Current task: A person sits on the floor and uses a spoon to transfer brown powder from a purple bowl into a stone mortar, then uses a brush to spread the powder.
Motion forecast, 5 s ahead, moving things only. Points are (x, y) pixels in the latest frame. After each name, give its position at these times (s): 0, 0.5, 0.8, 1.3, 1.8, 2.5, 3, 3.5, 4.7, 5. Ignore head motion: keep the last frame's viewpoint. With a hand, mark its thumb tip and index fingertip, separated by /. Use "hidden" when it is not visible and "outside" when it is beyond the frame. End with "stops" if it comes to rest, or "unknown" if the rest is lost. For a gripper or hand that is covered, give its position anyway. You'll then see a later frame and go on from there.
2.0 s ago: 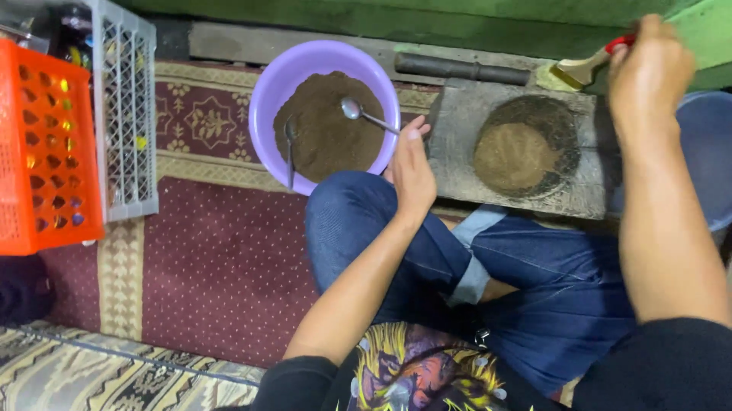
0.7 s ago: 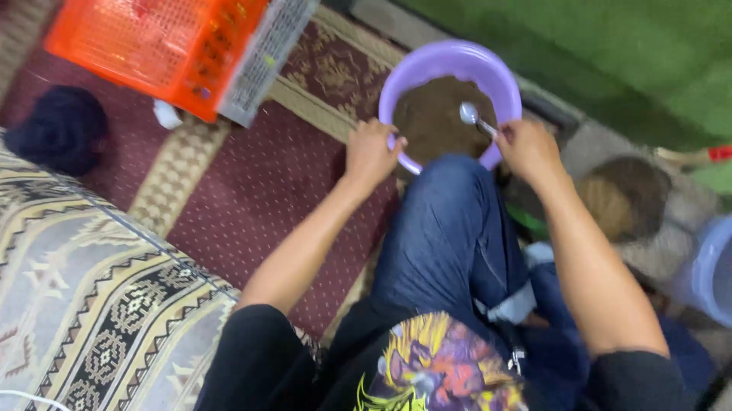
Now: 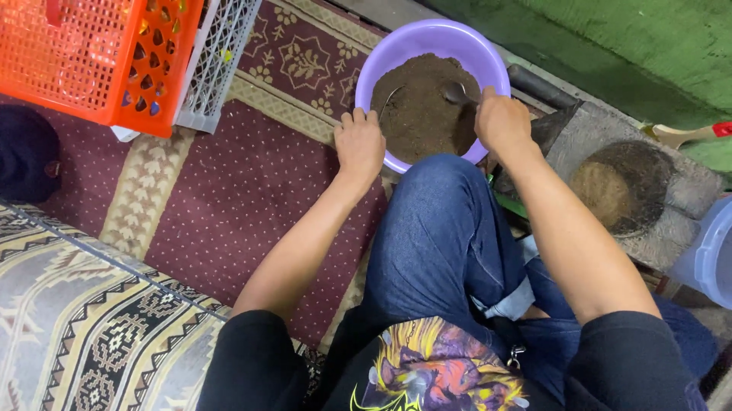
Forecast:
metal spoon: (463, 97) (451, 107) (456, 72) (482, 101) (461, 123) (449, 95) (462, 106) (452, 62) (463, 116) (455, 116)
metal spoon: (385, 104) (397, 127) (407, 104) (374, 109) (405, 105) (382, 85) (395, 102) (402, 134) (389, 83) (389, 102)
left hand: (379, 137)/(371, 123) (369, 144)/(382, 129) (380, 124)/(392, 107) (364, 132)/(363, 128) (382, 135)/(391, 113) (359, 109)/(368, 89) (383, 132)/(386, 113) (371, 152)/(390, 129) (380, 104)/(388, 85) (372, 127)/(379, 106)
right hand: (483, 111)/(491, 108) (476, 121)/(461, 110) (475, 97)/(471, 94) (493, 119)/(494, 115) (485, 139)/(470, 128) (478, 108)/(462, 100) (479, 120)/(478, 122) (476, 70)/(459, 62) (497, 125)/(478, 115) (491, 107)/(488, 109)

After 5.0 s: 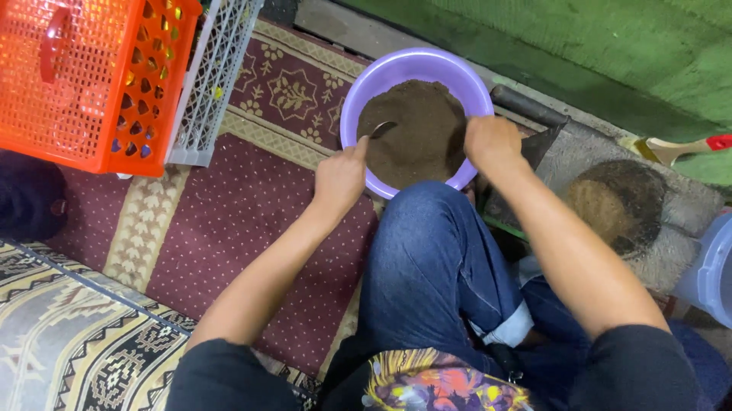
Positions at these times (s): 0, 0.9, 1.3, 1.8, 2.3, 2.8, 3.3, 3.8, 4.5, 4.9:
metal spoon: (442, 142) (415, 144) (417, 132) (440, 100) (445, 120) (450, 141) (451, 142) (436, 131) (445, 100) (461, 131)
metal spoon: (377, 130) (372, 140) (370, 136) (384, 165) (364, 132) (372, 144) (369, 141) (385, 162) (382, 144) (389, 164)
left hand: (358, 159)/(364, 138) (352, 152)/(362, 143) (350, 151)/(358, 140) (360, 183)/(371, 170) (347, 153)/(351, 143) (363, 166)/(365, 157) (352, 152)/(355, 152) (361, 169)/(365, 168) (367, 155)/(370, 158) (372, 167)/(373, 171)
right hand: (477, 132)/(475, 134) (447, 156)/(431, 149) (455, 145)/(432, 134) (463, 117)/(448, 106) (483, 141)/(481, 140) (466, 157)/(458, 147) (475, 157)/(475, 152) (465, 146)/(448, 137) (466, 121)/(464, 115) (471, 153)/(471, 154)

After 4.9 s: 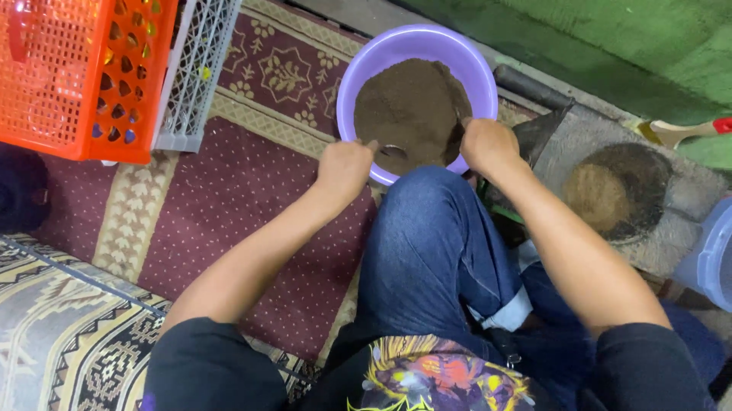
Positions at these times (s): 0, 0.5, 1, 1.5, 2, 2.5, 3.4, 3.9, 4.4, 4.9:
metal spoon: (460, 113) (433, 124) (445, 127) (455, 130) (425, 76) (449, 134) (443, 113) (445, 93) (455, 120) (439, 133)
metal spoon: (385, 148) (370, 84) (391, 127) (387, 95) (377, 119) (394, 111) (391, 124) (391, 137) (391, 150) (379, 156)
left hand: (368, 151)/(369, 155) (353, 91)/(353, 94) (359, 139)/(375, 129) (368, 113)/(376, 103) (339, 142)/(361, 116) (370, 127)/(382, 112) (376, 149)/(382, 137) (369, 122)/(380, 104) (365, 161)/(382, 150) (349, 166)/(365, 157)
right hand: (470, 136)/(469, 137) (464, 139)/(445, 129) (484, 129)/(484, 132) (478, 146)/(462, 137) (457, 95)/(432, 80) (485, 151)/(464, 136) (466, 132)/(453, 119) (470, 112)/(461, 103) (495, 139)/(479, 127) (473, 145)/(456, 138)

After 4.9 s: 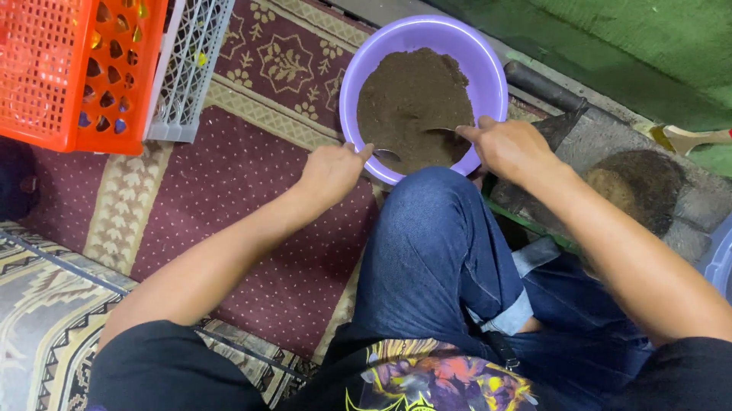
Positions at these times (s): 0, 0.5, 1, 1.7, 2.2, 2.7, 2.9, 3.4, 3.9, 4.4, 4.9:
metal spoon: (445, 130) (450, 138) (454, 103) (473, 84) (478, 103) (458, 98) (430, 121) (417, 55) (438, 107) (470, 139) (452, 113)
metal spoon: (382, 152) (375, 102) (394, 113) (384, 103) (387, 100) (406, 101) (380, 100) (381, 99) (383, 143) (425, 96) (400, 141)
left hand: (351, 162)/(367, 153) (351, 118)/(362, 104) (375, 130)/(379, 125) (355, 127)/(370, 107) (364, 118)/(373, 111) (381, 122)/(397, 105) (349, 127)/(364, 102) (346, 130)/(366, 95) (356, 154)/(373, 145) (396, 110)/(413, 94) (371, 151)/(389, 141)
right hand: (481, 144)/(462, 135) (484, 156)/(466, 142) (476, 131)/(464, 116) (494, 98)/(485, 86) (497, 126)/(492, 120) (480, 122)/(467, 109) (457, 143)/(439, 130) (450, 65)/(428, 61) (476, 123)/(452, 108) (480, 151)/(478, 157) (481, 128)/(466, 120)

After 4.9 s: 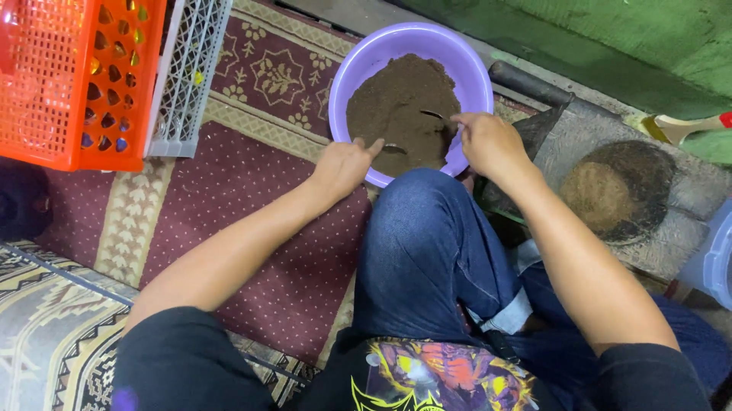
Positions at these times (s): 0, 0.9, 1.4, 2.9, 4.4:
metal spoon: (438, 116) (450, 126) (442, 112) (426, 105) (441, 109)
metal spoon: (390, 146) (376, 125) (382, 123) (383, 114) (385, 111)
left hand: (362, 157)/(379, 146) (363, 152)/(366, 142) (357, 145)/(370, 127) (361, 136)/(374, 117) (372, 129)/(379, 113)
right hand: (466, 129)/(453, 122) (460, 136)/(454, 127) (467, 123)/(459, 118) (458, 120)/(444, 109) (460, 126)/(457, 120)

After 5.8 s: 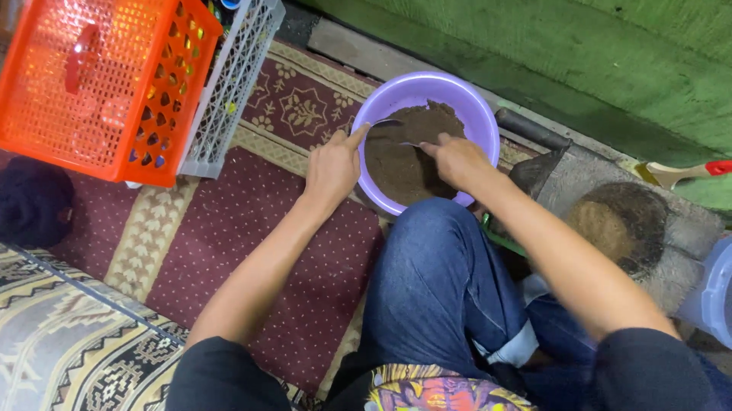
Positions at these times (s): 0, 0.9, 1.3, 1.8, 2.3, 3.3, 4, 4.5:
metal spoon: (413, 145) (452, 179) (414, 109) (442, 107) (471, 171) (448, 153) (449, 160) (429, 138)
metal spoon: (380, 123) (373, 136) (390, 148) (400, 183) (384, 150) (401, 154) (414, 154) (399, 183)
left hand: (352, 150)/(367, 129) (353, 156)/(361, 137) (371, 176)/(378, 150) (368, 201)/(388, 179) (362, 172)/(374, 150) (375, 184)/(390, 158) (387, 181)/(403, 156) (376, 199)/(392, 185)
right hand: (443, 159)/(425, 150) (484, 198)/(466, 186) (442, 119)/(424, 112) (473, 126)/(449, 106) (480, 181)/(478, 181) (466, 170)/(460, 161) (471, 171)/(463, 164) (448, 157)/(442, 148)

